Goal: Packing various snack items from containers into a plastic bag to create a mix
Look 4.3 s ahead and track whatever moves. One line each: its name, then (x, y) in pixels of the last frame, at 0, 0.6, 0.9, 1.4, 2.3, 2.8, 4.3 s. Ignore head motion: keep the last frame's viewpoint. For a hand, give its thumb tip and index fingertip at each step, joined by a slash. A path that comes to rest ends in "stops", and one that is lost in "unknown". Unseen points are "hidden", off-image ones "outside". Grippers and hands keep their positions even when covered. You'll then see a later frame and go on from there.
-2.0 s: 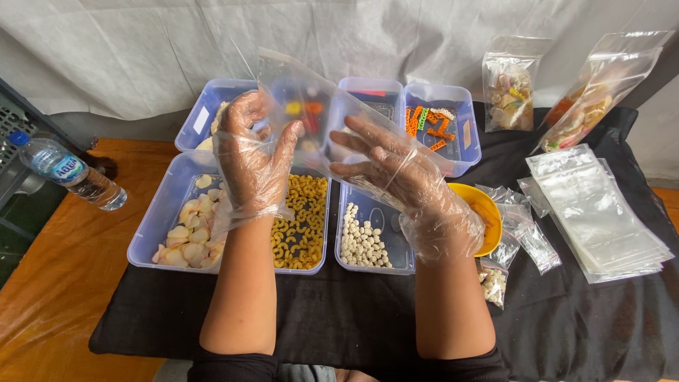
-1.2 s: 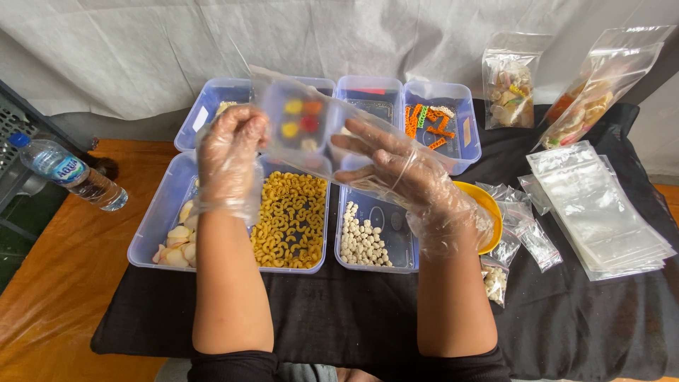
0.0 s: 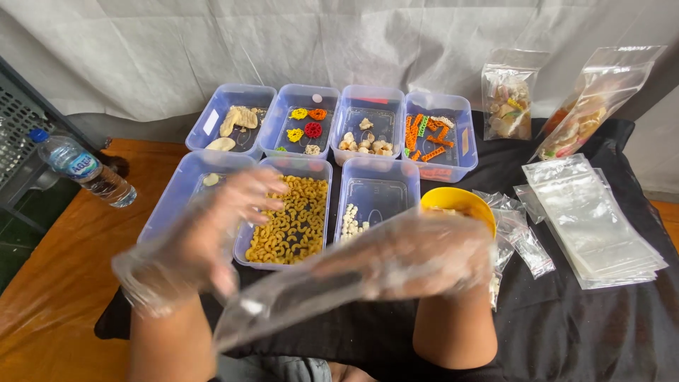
clear plastic zip bag: (329, 281) outside outside outside (172, 359) (175, 353) (175, 353)
left hand: (219, 289)/(269, 182) outside outside/(115, 352) outside/(121, 330) (200, 353)/(160, 308) (193, 350)/(169, 301) (192, 351)/(170, 301)
right hand: (393, 246)/(346, 216) outside (205, 257)/(185, 238) (212, 229)/(217, 233) (218, 244)/(198, 244) (220, 227)/(225, 231) (160, 272)/(149, 275)

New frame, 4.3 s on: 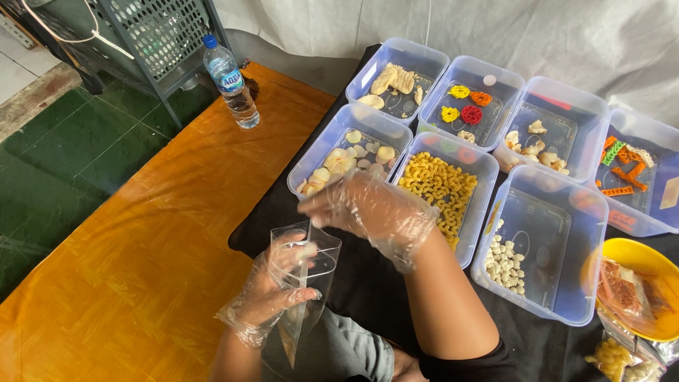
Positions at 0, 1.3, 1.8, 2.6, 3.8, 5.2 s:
right hand: (319, 214)/(304, 210) (350, 198)/(344, 196) (363, 199)/(364, 194) (355, 202)/(344, 198) (353, 186)/(345, 186) (310, 228)/(298, 216)

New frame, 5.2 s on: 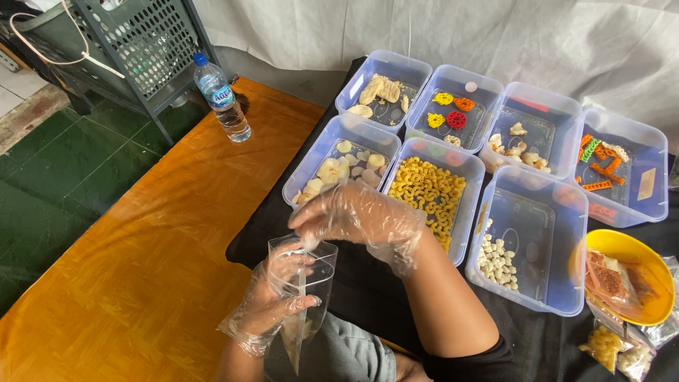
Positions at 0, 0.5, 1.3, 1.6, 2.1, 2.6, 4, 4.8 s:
right hand: (307, 235)/(295, 224) (345, 204)/(350, 205) (321, 214)/(318, 213) (321, 209)/(313, 192) (338, 191)/(340, 195) (331, 202)/(329, 193) (356, 199)/(360, 202) (339, 210)/(353, 211)

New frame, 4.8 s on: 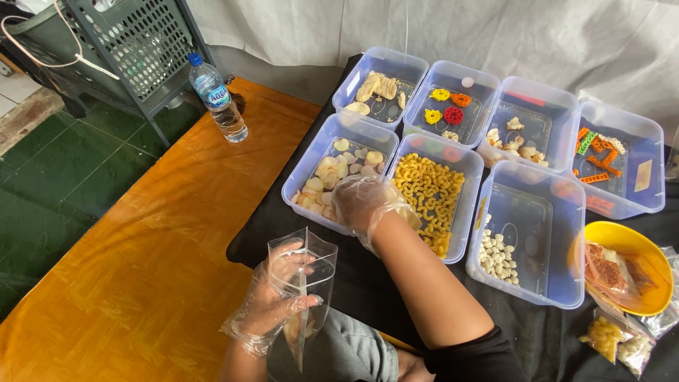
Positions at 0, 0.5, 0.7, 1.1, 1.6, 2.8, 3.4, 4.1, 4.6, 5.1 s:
clear plastic zip bag: (299, 295) (299, 295) (300, 295) (299, 294) (299, 295) (401, 204) (453, 103) (455, 108) stops
left hand: (316, 303)/(299, 247) (317, 303)/(299, 247) (317, 303)/(300, 248) (317, 303)/(299, 248) (318, 303)/(299, 247) (329, 227)/(343, 206) (397, 120)/(413, 125) (384, 128)/(390, 131) (379, 124)/(400, 136) (387, 123)/(414, 141)
right hand: (337, 207)/(351, 207) (316, 222)/(310, 224) (327, 203)/(326, 200) (341, 202)/(359, 208) (307, 227)/(309, 226) (559, 230)/(542, 196) outside (526, 154)/(527, 152) (517, 163)/(515, 163) (557, 65)/(568, 60)

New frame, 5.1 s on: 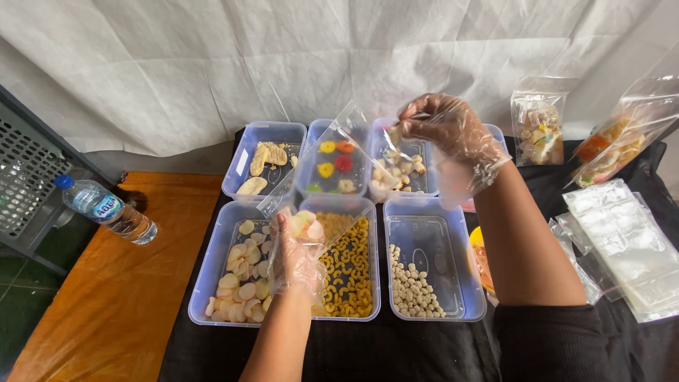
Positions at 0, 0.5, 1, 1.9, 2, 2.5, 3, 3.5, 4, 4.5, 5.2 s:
clear plastic zip bag: (332, 178) (333, 180) (334, 176) (329, 174) (328, 173) (330, 174) (330, 178) (325, 175) (327, 175) (312, 180) (258, 171)
cream puffed snack piece: (395, 134) (375, 150) (317, 223) (314, 224) (313, 225) hidden hidden hidden hidden hidden hidden
cream puffed snack piece: hidden hidden hidden (317, 208) (308, 207) (311, 207) (314, 209) (306, 208) (308, 208) (296, 208) hidden
cream puffed snack piece: hidden hidden hidden hidden hidden hidden (377, 142) (325, 209) (327, 208) (317, 211) hidden
left hand: (271, 212)/(305, 215) (276, 214)/(298, 210) (274, 218)/(289, 213) (273, 218)/(300, 217) (272, 218)/(301, 217) (272, 217)/(302, 217) (273, 217)/(294, 214) (267, 221)/(292, 218) (268, 220)/(294, 217) (257, 222)/(286, 217) (217, 235)/(243, 217)
right hand: (389, 127)/(397, 120) (382, 126)/(387, 125) (402, 169)/(404, 163) (386, 105)/(381, 107) (394, 123)/(395, 119) (399, 150)/(397, 146) (378, 141)/(368, 131) (404, 159)/(407, 148) (368, 112)/(368, 100) (339, 118)/(319, 121) (326, 139)/(317, 124)

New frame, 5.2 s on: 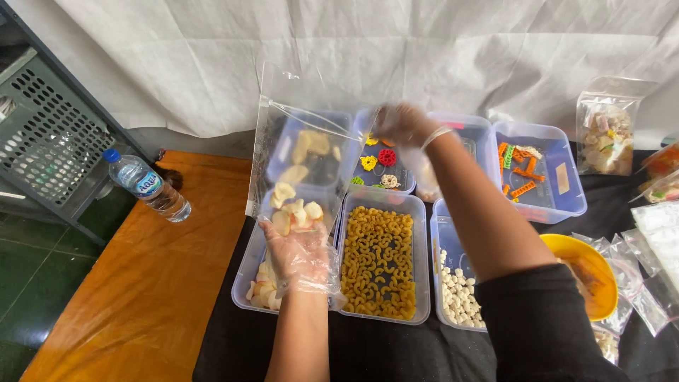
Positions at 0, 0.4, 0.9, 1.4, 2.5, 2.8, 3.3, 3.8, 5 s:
clear plastic zip bag: (306, 159) (308, 155) (319, 157) (327, 160) (326, 159) (324, 160) (316, 161) (324, 161) (391, 185)
yellow flower-shaped cracker: (368, 162) (368, 162) (369, 158) (370, 154) (319, 189) (317, 190) (306, 190) (313, 188) (365, 209)
green flower-shaped cracker: hidden hidden hidden hidden (381, 94) (360, 148) (327, 192) (334, 192) (391, 218)
orange ring-shaped cracker: hidden hidden hidden hidden hidden hidden hidden (396, 85) (369, 188)
left hand: (261, 222)/(286, 205) (261, 221)/(288, 204) (262, 221)/(289, 204) (271, 220)/(296, 203) (268, 219)/(289, 202) (269, 221)/(298, 202) (262, 218)/(289, 203) (268, 219)/(297, 201) (331, 218)/(363, 217)
right hand: (376, 131)/(367, 114) (388, 146)/(397, 139) (367, 114)/(362, 102) (378, 89)/(365, 82) (382, 99)/(384, 87) (384, 87)/(377, 90) (383, 182)/(387, 170) (394, 80)/(400, 78) (497, 205)/(498, 194)

